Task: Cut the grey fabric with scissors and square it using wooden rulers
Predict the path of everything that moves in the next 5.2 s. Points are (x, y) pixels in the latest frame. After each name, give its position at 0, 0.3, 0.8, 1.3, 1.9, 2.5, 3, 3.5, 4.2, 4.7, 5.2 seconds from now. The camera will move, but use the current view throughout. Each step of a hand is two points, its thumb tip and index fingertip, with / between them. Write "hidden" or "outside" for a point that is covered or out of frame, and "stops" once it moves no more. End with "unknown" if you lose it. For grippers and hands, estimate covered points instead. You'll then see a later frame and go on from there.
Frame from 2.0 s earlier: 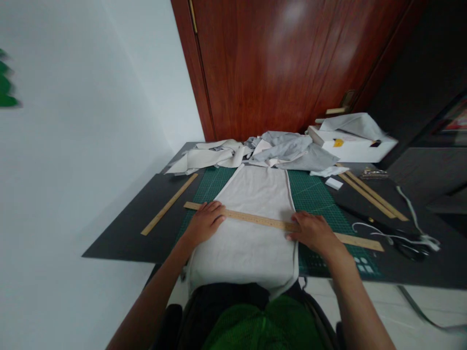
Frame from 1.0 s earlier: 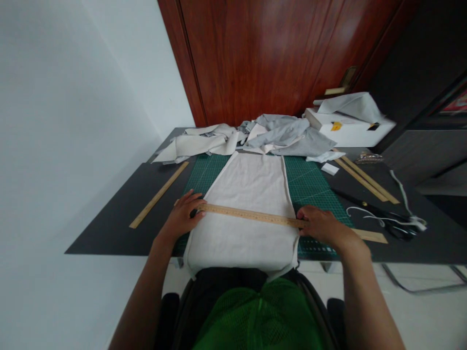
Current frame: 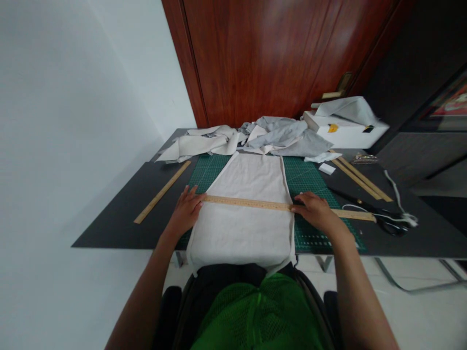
long wooden ruler: (276, 205) (275, 206) (273, 205) (273, 205) (273, 205) (273, 206) (274, 201) (277, 198) (271, 211) (266, 212) (267, 212)
left hand: (199, 204)/(205, 197) (206, 210)/(207, 194) (197, 228)/(199, 219) (197, 237)/(191, 235) (189, 243)/(190, 236) (216, 218)/(212, 216) (217, 216)/(206, 205) (219, 217)/(223, 205) (244, 230)/(233, 218) (254, 229)/(238, 207) (252, 227)/(239, 207)
right hand: (295, 206)/(292, 202) (283, 231)/(284, 222) (298, 241)/(294, 231) (301, 246)/(299, 238) (300, 238)/(300, 238) (280, 207)/(280, 210) (283, 204)/(284, 203) (294, 201)/(290, 200) (285, 212)/(281, 215) (285, 215)/(283, 214) unknown

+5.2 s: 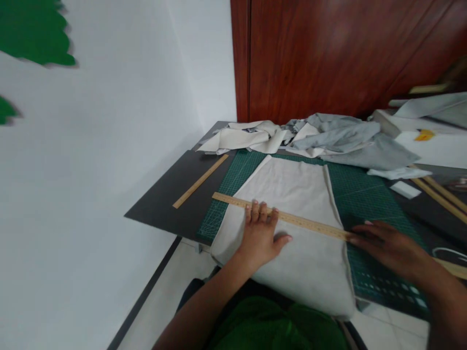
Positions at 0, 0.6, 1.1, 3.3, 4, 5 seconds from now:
left hand: (291, 238)/(277, 210) (288, 232)/(276, 208) (288, 232)/(275, 208) (292, 238)/(276, 210) (271, 238)/(259, 211) (301, 262)/(282, 215)

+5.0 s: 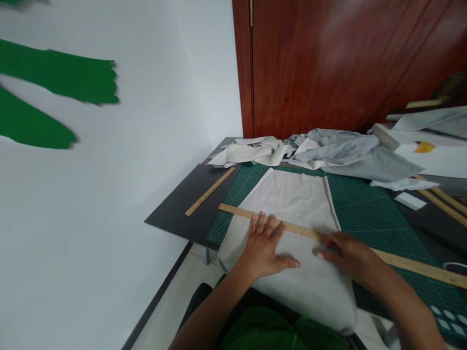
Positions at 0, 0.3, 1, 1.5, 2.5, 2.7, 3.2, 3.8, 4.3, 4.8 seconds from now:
pink tailor's chalk: hidden hidden hidden hidden hidden (343, 230) (340, 230) (360, 227) (368, 227) (309, 229)
right hand: (323, 251)/(330, 253) (344, 256)/(358, 271) (353, 247)/(349, 244) (353, 248)/(350, 246) (341, 235)/(332, 229) (340, 233)/(334, 223) (339, 233)/(334, 228) (352, 223)/(355, 230) (360, 223)/(364, 231) (315, 231)/(311, 225)

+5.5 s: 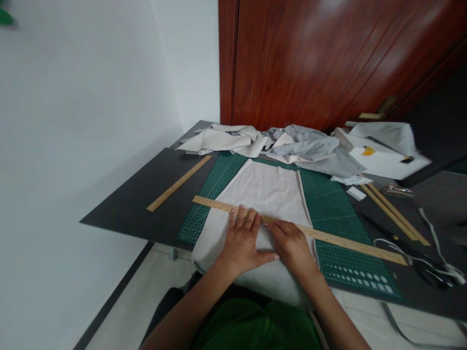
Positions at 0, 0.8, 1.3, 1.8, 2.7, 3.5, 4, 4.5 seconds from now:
long wooden ruler: (290, 227) (289, 226) (289, 226) (289, 225) (290, 227) (296, 228) (298, 228) (300, 229)
pink tailor's chalk: (265, 224) (276, 227) (299, 234) (289, 234) (270, 233) (269, 232) (271, 232) (268, 224)
left hand: (279, 256)/(260, 216) (278, 257)/(261, 215) (279, 258)/(261, 215) (277, 258)/(260, 215) (277, 259)/(261, 216) (270, 235)/(260, 214) (269, 234)/(271, 235) (267, 222)/(271, 224)
right hand: (279, 233)/(265, 226) (282, 232)/(276, 231) (309, 241)/(299, 239) (336, 247)/(323, 245) (278, 228)/(272, 228) (290, 230)/(277, 229) (295, 228)/(276, 226) (295, 229)/(276, 227)

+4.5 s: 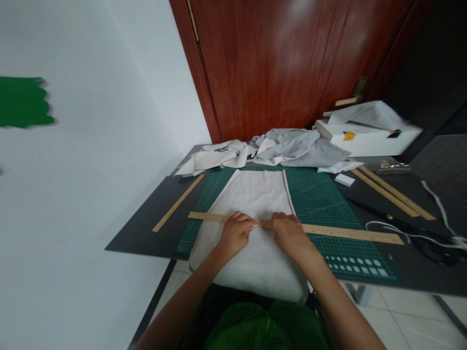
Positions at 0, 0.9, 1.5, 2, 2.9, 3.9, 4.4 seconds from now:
long wooden ruler: (285, 227) (286, 228) (284, 227) (279, 228) (295, 217) (295, 218) (303, 211)
light grey fabric piece: (255, 229) (255, 229) (255, 229) (255, 229) (263, 230) (251, 218) (249, 222)
pink tailor's chalk: (254, 227) hidden hidden hidden hidden (227, 189) (233, 194)
left hand: (253, 225)/(258, 227) (244, 229)/(250, 232) (215, 224)/(222, 226) (189, 220)/(193, 222) (212, 239)/(217, 240) (226, 189)/(228, 191) (234, 194)/(234, 196)
right hand: (279, 227)/(265, 228) (280, 229)/(265, 230) (281, 229)/(267, 230) (279, 229)/(265, 231) (285, 214)/(281, 213) (293, 216)/(294, 219) (297, 208)/(298, 210)

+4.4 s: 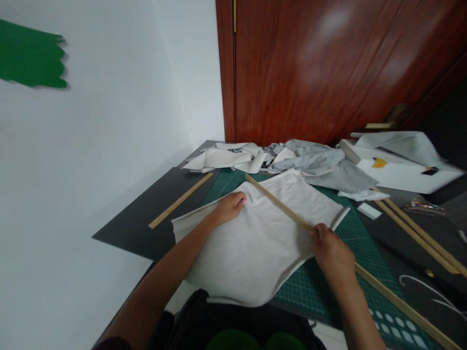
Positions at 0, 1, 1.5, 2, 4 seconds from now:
long wooden ruler: (321, 237) (390, 260) (447, 266) (452, 268) outside
light grey fabric piece: (255, 235) (245, 234) stops
pink tailor's chalk: (244, 201) (263, 218) stops
left hand: (245, 202)/(244, 203) (268, 218)/(261, 217) stops
right hand: (315, 233)/(315, 234) (369, 238)/(365, 227) (440, 251)/(435, 242) (431, 248)/(427, 241) outside

